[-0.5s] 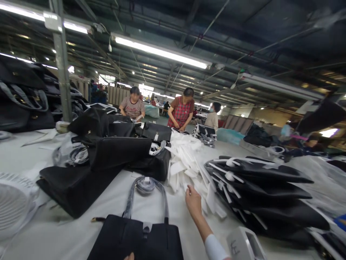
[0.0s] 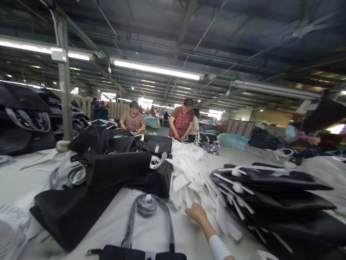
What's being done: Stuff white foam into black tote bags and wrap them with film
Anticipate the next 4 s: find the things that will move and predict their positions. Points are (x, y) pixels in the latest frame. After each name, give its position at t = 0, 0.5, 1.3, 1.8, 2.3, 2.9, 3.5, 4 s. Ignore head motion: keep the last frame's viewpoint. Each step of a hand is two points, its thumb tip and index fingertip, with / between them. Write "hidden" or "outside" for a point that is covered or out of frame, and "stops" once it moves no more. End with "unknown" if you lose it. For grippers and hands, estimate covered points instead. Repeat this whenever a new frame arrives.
black tote bag: (138, 254) (138, 254) (138, 254) (138, 254) outside outside outside outside
white foam strip: (189, 201) (259, 193) (276, 235) outside outside hidden hidden hidden
left hand: (159, 250)/(161, 230) outside outside outside outside outside outside outside
right hand: (190, 210)/(189, 208) (261, 224)/(251, 221) (266, 248)/(266, 253) outside outside outside outside outside

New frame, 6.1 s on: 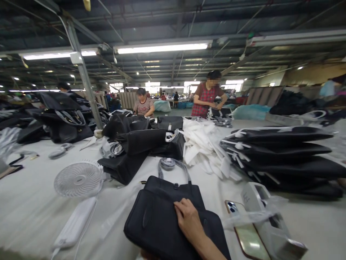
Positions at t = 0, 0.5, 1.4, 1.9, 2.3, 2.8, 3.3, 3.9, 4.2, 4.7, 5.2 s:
black tote bag: (170, 220) (173, 176) (171, 217) (171, 217) (171, 217) (171, 217) (171, 217) (171, 217) (177, 224) stops
white foam strip: hidden hidden hidden hidden hidden (227, 159) (214, 207) (240, 247) (223, 215) (210, 202) (196, 186)
right hand: (178, 204)/(173, 206) (169, 177)/(167, 168) outside (199, 218)/(194, 204) (213, 196)/(210, 191) (236, 167)/(235, 164) (210, 190)/(210, 174) (233, 229)/(234, 227) (229, 220)/(226, 216) (209, 201)/(214, 208) (194, 190)/(196, 191)

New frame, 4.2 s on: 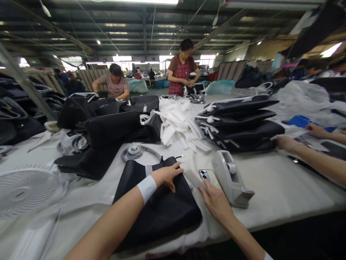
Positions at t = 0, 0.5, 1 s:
white foam strip: (197, 182) (185, 175) (173, 163)
left hand: (172, 192)/(185, 171) (173, 185)/(172, 178) (171, 183)/(172, 177)
right hand: (201, 186)/(200, 182) (185, 174)/(189, 179) (172, 167)/(173, 168)

